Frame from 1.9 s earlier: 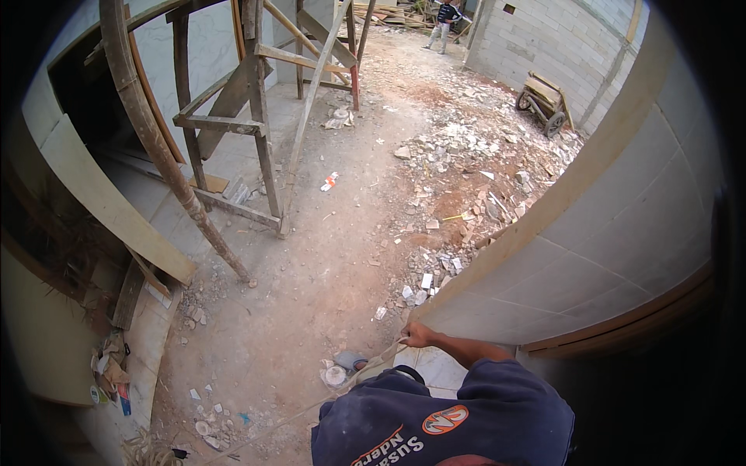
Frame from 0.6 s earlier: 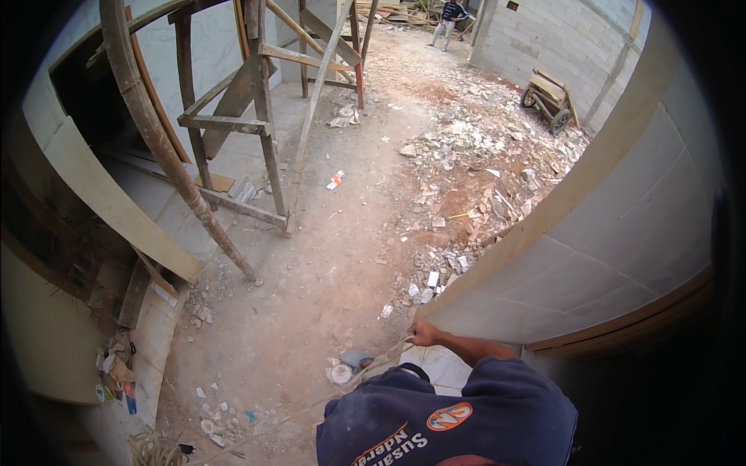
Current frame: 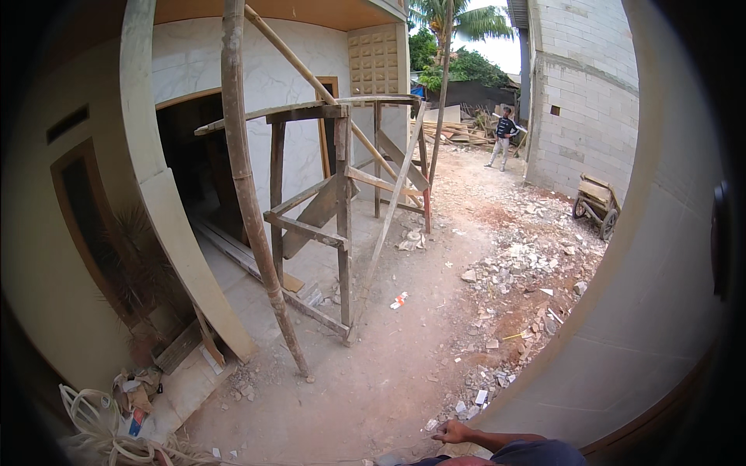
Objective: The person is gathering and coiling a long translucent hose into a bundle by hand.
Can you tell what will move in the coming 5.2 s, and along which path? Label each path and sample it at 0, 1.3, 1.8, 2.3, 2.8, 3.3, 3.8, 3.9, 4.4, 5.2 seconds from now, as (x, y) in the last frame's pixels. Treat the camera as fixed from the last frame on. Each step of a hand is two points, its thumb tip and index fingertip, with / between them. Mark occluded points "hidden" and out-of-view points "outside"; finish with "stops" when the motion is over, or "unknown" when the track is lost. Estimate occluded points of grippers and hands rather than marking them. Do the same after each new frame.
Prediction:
coiled translucent hose: (117, 436) (171, 444) (180, 448) (185, 447) (194, 441) (194, 440) (217, 428) (220, 429) (200, 442) (203, 440)
left hand: (158, 454)/(145, 446) (176, 440)/(160, 427) (188, 443)/(171, 429) (195, 441)/(178, 428) (207, 440)/(197, 432) (228, 435)/(206, 419) (267, 437)/(249, 425) (269, 438)/(251, 424) (267, 434)/(254, 429) (256, 434)/(248, 431)
right hand: (433, 438)/(444, 439) (363, 424)/(352, 422) (337, 390)/(325, 381) (334, 385)/(320, 374) (341, 380)/(328, 369) (310, 383)/(296, 377) (251, 404)/(239, 401) (245, 407)/(236, 407) (230, 435)/(227, 440) (317, 364)/(319, 363)

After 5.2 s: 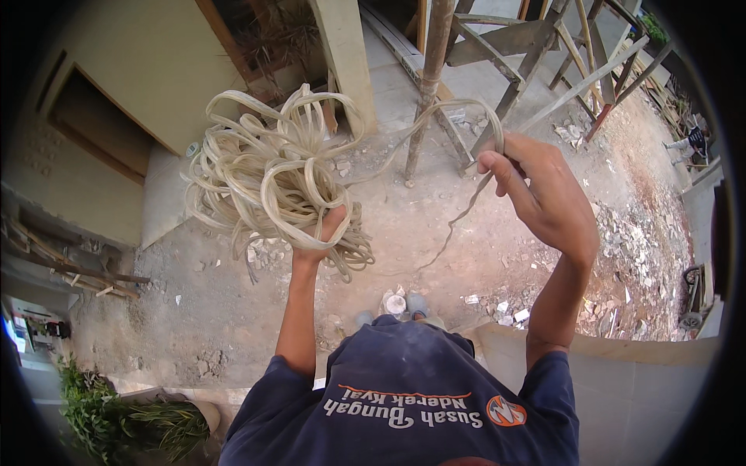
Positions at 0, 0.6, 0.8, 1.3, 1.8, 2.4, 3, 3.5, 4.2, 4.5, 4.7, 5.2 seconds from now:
coiled translucent hose: (280, 186) (257, 217) (265, 133) (281, 224) (259, 230) (254, 261) (262, 273) (263, 277) (306, 239) (314, 238) (325, 238) (194, 368)
left hand: (346, 205)/(339, 198) (352, 216)/(327, 194) (344, 210)/(311, 186) (321, 202)/(286, 189) (277, 196)/(257, 190) (305, 257)/(289, 238) (293, 258)/(279, 248) (272, 263)/(265, 251) (353, 257)/(337, 230) (377, 257)/(362, 231) (383, 268)/(374, 257) (200, 358)/(179, 335)
right hand: (491, 158)/(489, 160) (240, 165)/(259, 159) (208, 236)/(221, 222) (228, 341)/(227, 328) (253, 384)/(246, 368) (312, 314)/(307, 226) (313, 268)/(312, 262) (334, 275)/(339, 271) (353, 311)/(353, 251) (365, 295)/(371, 276) (361, 291)/(359, 265) (335, 324)/(320, 316)

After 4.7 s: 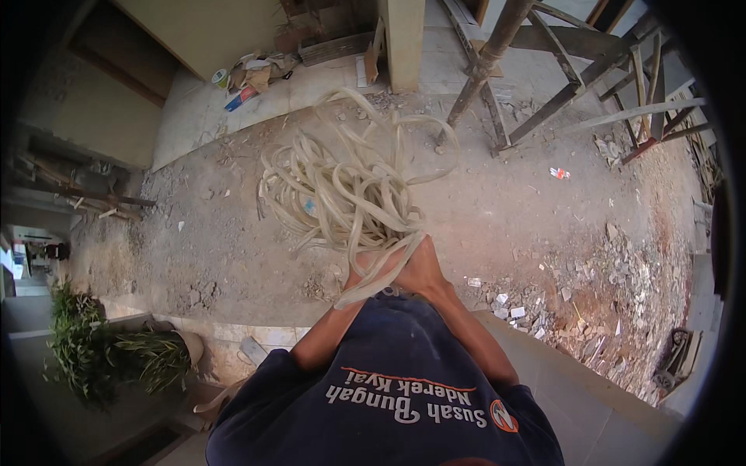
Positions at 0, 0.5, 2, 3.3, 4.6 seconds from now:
coiled translucent hose: (350, 200) (187, 334) (226, 257) (412, 172) (333, 146)
left hand: (409, 246)/(401, 231) (194, 330)/(173, 301) (271, 253)/(256, 232) (427, 205)/(419, 171) (383, 190)/(390, 179)
right hand: (380, 266)/(383, 237) (345, 296)/(329, 283) (389, 188)/(378, 188) (494, 165)/(492, 160) (494, 159)/(486, 149)

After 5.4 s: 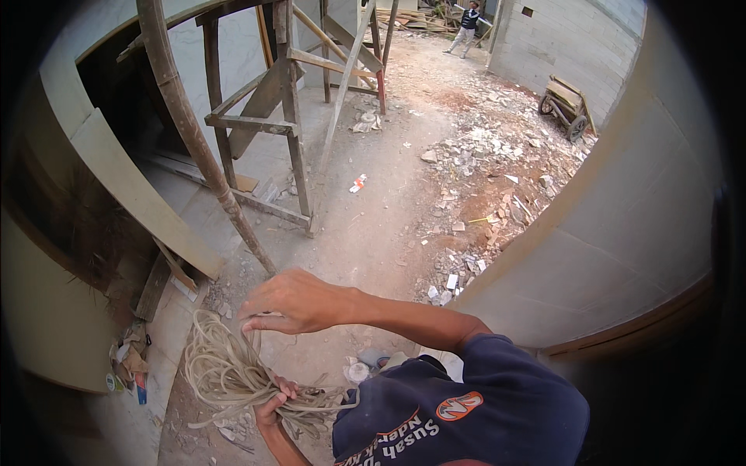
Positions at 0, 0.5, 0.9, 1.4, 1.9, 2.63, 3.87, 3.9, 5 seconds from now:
coiled translucent hose: (245, 379) (211, 396) (189, 419) (227, 392) (238, 344) (224, 410) outside outside (212, 464)
left hand: (284, 397)/(272, 371) (232, 401)/(215, 376) (210, 418)/(187, 397) (265, 379)/(252, 366) (275, 351)/(262, 329) (265, 400)/(242, 377) outside outside (228, 443)/(206, 442)
right hand: (253, 330)/(251, 317) (284, 295)/(291, 288) (260, 280)/(251, 296) (175, 364)/(174, 367) (260, 310)/(248, 305) (237, 391)/(228, 383) (339, 304)/(352, 293) (344, 298)/(357, 287) (204, 405)/(204, 402)

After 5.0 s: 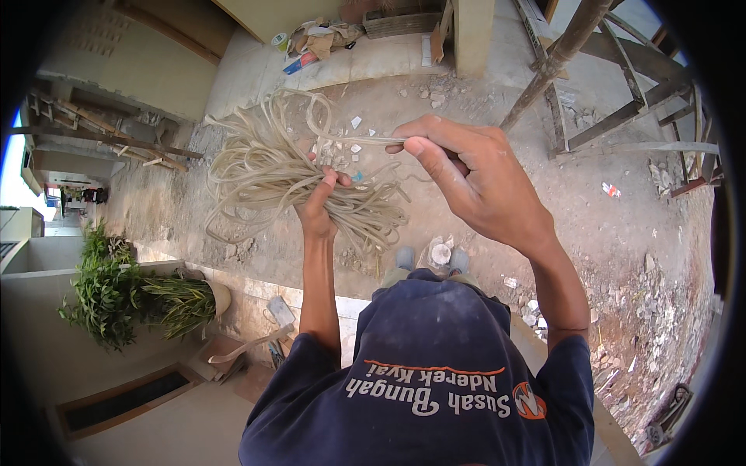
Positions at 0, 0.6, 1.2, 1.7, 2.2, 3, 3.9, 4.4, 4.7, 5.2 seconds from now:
coiled translucent hose: (297, 183) (280, 190) (272, 190) (326, 172) (351, 159) (258, 200) (194, 262) (167, 267) (150, 291) (159, 289)
left hand: (331, 181)/(312, 155) (335, 182)/(311, 162) (323, 197)/(309, 166) (356, 186)/(351, 156) (401, 184)/(395, 165) (271, 223)/(264, 178) (147, 278)/(141, 254) (168, 274)/(157, 244) (171, 322)/(144, 279) (129, 300)/(117, 265)
right hand: (412, 148)/(406, 143) (359, 257)/(370, 250) (484, 166)/(488, 177) (412, 121)/(414, 121) (386, 123)/(388, 138) (459, 126)/(446, 106) (485, 235)/(501, 238) (512, 243)/(517, 248) (354, 247)/(336, 199) (455, 245)/(470, 250)

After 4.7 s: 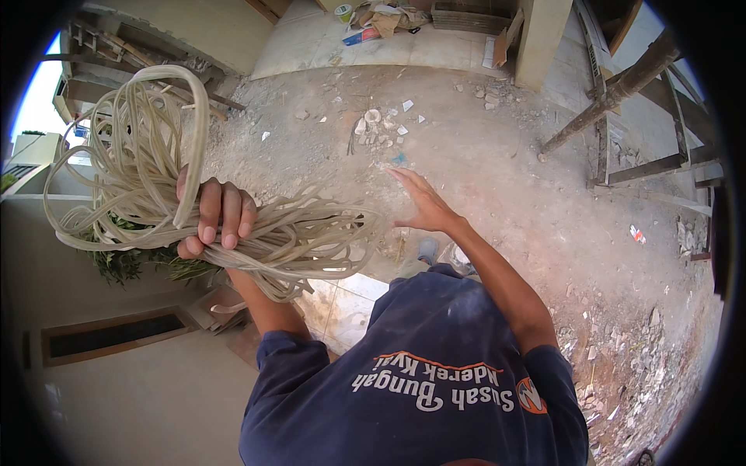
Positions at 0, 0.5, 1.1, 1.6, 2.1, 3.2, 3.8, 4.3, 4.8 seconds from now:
coiled translucent hose: (186, 210) (188, 217) (303, 131) (323, 103) (349, 121) (383, 153) (421, 149) (228, 235) (220, 273)
left hand: (201, 250)/(183, 195) (154, 220)/(149, 181) (350, 136)/(338, 111) (379, 125)/(373, 107) (407, 150)/(406, 132) (408, 177)/(415, 149) (449, 203)/(435, 179) (238, 260)/(223, 206) (212, 317)/(189, 287)
right hand: (397, 221)/(391, 169) (490, 244)/(503, 253) (503, 134)/(514, 136) (444, 114)/(453, 117) (365, 79)/(400, 100) (518, 92)/(548, 34) (411, 180)/(469, 80) (412, 207)/(391, 216) (328, 222)/(318, 181)

